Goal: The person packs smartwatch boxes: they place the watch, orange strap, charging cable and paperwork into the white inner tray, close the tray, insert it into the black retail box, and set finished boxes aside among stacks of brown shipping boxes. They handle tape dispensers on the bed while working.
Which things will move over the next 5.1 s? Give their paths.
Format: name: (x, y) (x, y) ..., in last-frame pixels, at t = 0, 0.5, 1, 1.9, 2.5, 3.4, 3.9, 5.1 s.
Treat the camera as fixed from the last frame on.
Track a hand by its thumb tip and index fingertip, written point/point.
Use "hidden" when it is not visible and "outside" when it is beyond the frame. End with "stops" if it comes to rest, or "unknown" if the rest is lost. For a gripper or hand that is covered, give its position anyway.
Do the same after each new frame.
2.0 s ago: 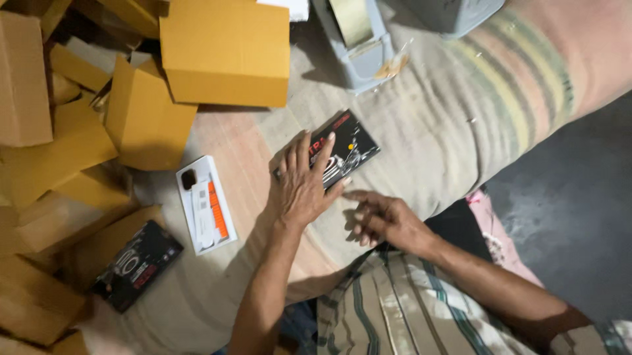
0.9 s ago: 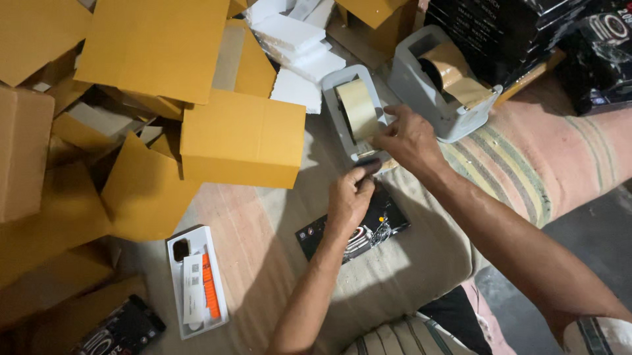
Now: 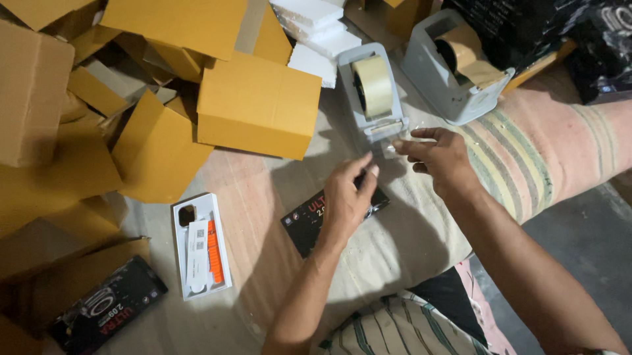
strip of clear tape: (387, 147) (380, 149) (382, 157) (382, 160) (366, 221) (351, 228) stops
left hand: (378, 170)/(371, 157) (361, 136)/(381, 135) (358, 138)/(386, 137) (378, 144)/(380, 146) (362, 211)/(361, 198) (344, 217)/(344, 204) (344, 221)/(328, 197) (356, 250)/(347, 200)
right hand: (400, 144)/(412, 135) (395, 144)/(406, 135) (399, 157)/(411, 149) (386, 165)/(395, 161) (372, 234)/(389, 221) (361, 235)/(380, 228) (361, 238)/(380, 229) (361, 241)/(377, 230)

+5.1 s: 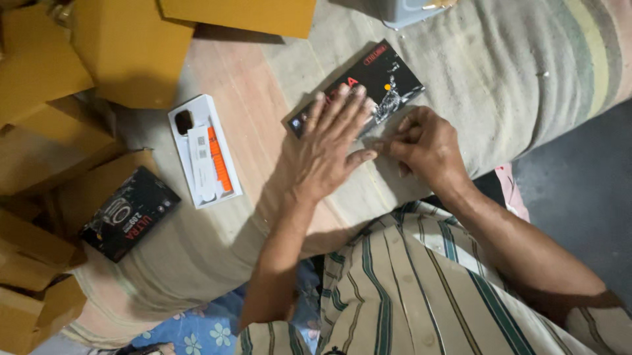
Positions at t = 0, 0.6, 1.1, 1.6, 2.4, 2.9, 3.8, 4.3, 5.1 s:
black smartwatch retail box: (357, 97) (360, 107) (343, 90) (336, 95) (342, 98) (354, 112) (347, 118) (351, 115) (349, 112)
strip of clear tape: (376, 136) (356, 125) hidden hidden hidden hidden hidden hidden hidden
left hand: (379, 156)/(370, 98) (332, 145)/(348, 94) (346, 105)/(331, 96) (339, 104)/(318, 106) (332, 114)/(319, 109) (336, 124)/(333, 105) (345, 131)/(335, 103) (354, 114)/(332, 110) (338, 121)/(325, 116)
right hand: (385, 146)/(405, 134) (370, 127)/(393, 108) (359, 103)/(385, 82) (353, 95)/(343, 74) (362, 90)/(354, 79) (362, 120)/(364, 85) (332, 115)/(356, 88) (367, 102)/(352, 80) (354, 105)/(357, 91)

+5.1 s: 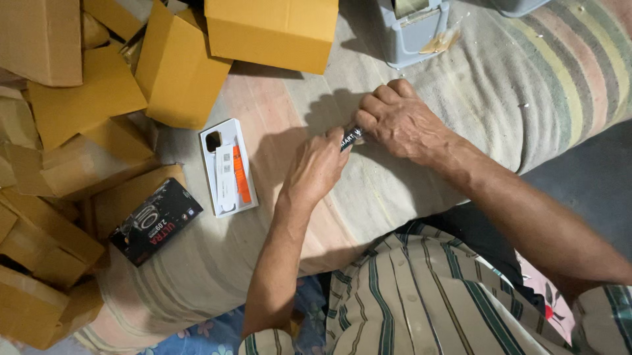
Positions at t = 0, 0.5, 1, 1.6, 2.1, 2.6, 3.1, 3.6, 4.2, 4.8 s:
black smartwatch retail box: (357, 132) (360, 139) (365, 138) (361, 139) (373, 134) (351, 131) (355, 130) (368, 125) (364, 131) (364, 131)
strip of clear tape: hidden hidden hidden hidden hidden hidden hidden hidden (417, 43) (418, 70)
left hand: (348, 146)/(336, 143) (362, 192)/(330, 133) (349, 191)/(301, 138) (348, 184)/(314, 169) (353, 162)/(322, 138) (359, 173)/(336, 146) (354, 171)/(350, 136) (383, 160)/(365, 123) (402, 85)/(420, 73) (412, 54)/(412, 59)
right hand: (362, 132)/(365, 120) (376, 180)/(375, 121) (323, 175)/(330, 123) (365, 151)/(368, 109) (406, 114)/(396, 115) (390, 203)/(385, 213) (463, 5)/outside (423, 26)/(438, 1) (437, 36)/(452, 11) (426, 76)/(434, 70)

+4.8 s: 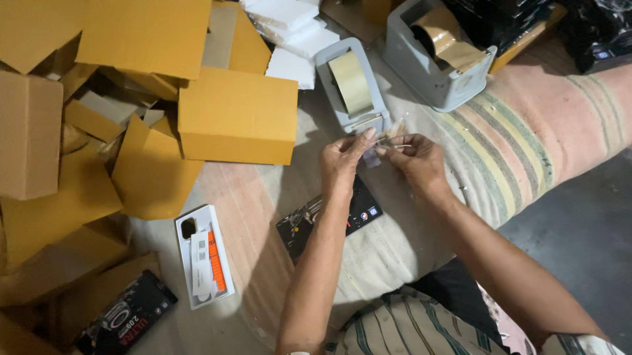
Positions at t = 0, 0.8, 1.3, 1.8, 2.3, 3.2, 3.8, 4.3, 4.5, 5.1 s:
black smartwatch retail box: (329, 217) (329, 217) (329, 217) (329, 217) (335, 209) (340, 221) (318, 228) (318, 220) (320, 216) (317, 224)
strip of clear tape: (376, 144) (376, 177) (352, 229) (350, 225) (353, 226) (355, 236) (329, 220) hidden hidden hidden
left hand: (369, 134)/(370, 135) (368, 171)/(366, 168) (343, 225)/(341, 213) (344, 220)/(340, 205) (354, 213)/(312, 181) (328, 251)/(330, 198) (318, 242)/(317, 212) (324, 215)/(307, 214) (322, 213)/(305, 214) (324, 214)/(308, 219)
right hand: (385, 149)/(391, 143) (383, 185)/(395, 170) (368, 235)/(380, 226) (358, 230)/(378, 224) (357, 235)/(376, 227) (370, 244)/(376, 221) (334, 219)/(354, 193) (354, 211)/(372, 186) (356, 207)/(372, 186) (340, 202)/(322, 192)

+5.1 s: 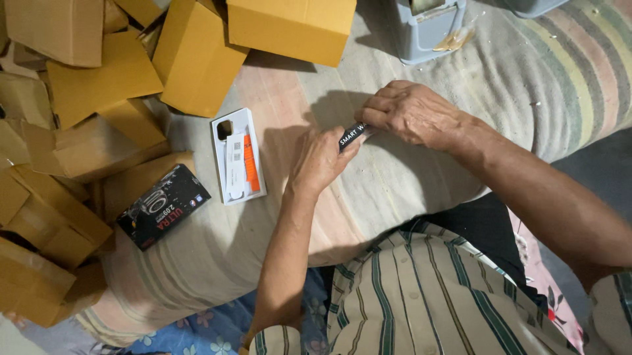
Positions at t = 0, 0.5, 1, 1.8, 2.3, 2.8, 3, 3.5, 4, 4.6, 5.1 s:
black smartwatch retail box: (360, 130) (363, 133) (373, 134) (382, 153) (379, 152) (379, 150) (378, 146) (382, 147) (382, 144) (384, 147) (386, 146)
left hand: (360, 139)/(342, 145) (359, 146)/(341, 149) (340, 171)/(334, 165) (372, 195)/(322, 144) (369, 200)/(298, 158) (367, 196)/(302, 156) (337, 188)/(300, 155) (368, 189)/(328, 148) (319, 155)/(324, 160) (312, 187)/(301, 166) (399, 192)/(365, 136)
right hand: (380, 126)/(362, 113) (368, 141)/(369, 120) (320, 140)/(334, 112) (381, 159)/(391, 112) (345, 159)/(338, 118) (360, 162)/(367, 125) (327, 193)/(326, 152) (404, 168)/(416, 108) (409, 125)/(417, 100) (312, 183)/(318, 129) (439, 163)/(450, 123)

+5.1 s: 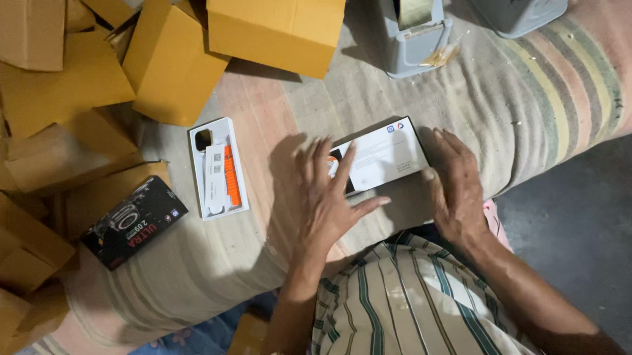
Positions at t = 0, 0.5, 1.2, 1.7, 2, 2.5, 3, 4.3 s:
black smartwatch retail box: (372, 159) (371, 151) (360, 132) (349, 143) (347, 142) (352, 134) (352, 139) (351, 140)
left hand: (384, 203)/(350, 147) (376, 181)/(361, 142) (354, 146)/(329, 116) (289, 130)/(287, 132) (307, 140)/(302, 143) (294, 140)/(294, 133) (289, 153)/(296, 150) (306, 142)/(300, 143)
right hand: (423, 175)/(434, 137) (407, 162)/(393, 140) (389, 134)/(386, 113) (391, 99)/(392, 98) (382, 105)/(394, 91) (310, 149)/(315, 110) (322, 144)/(336, 97) (355, 148)/(364, 99)

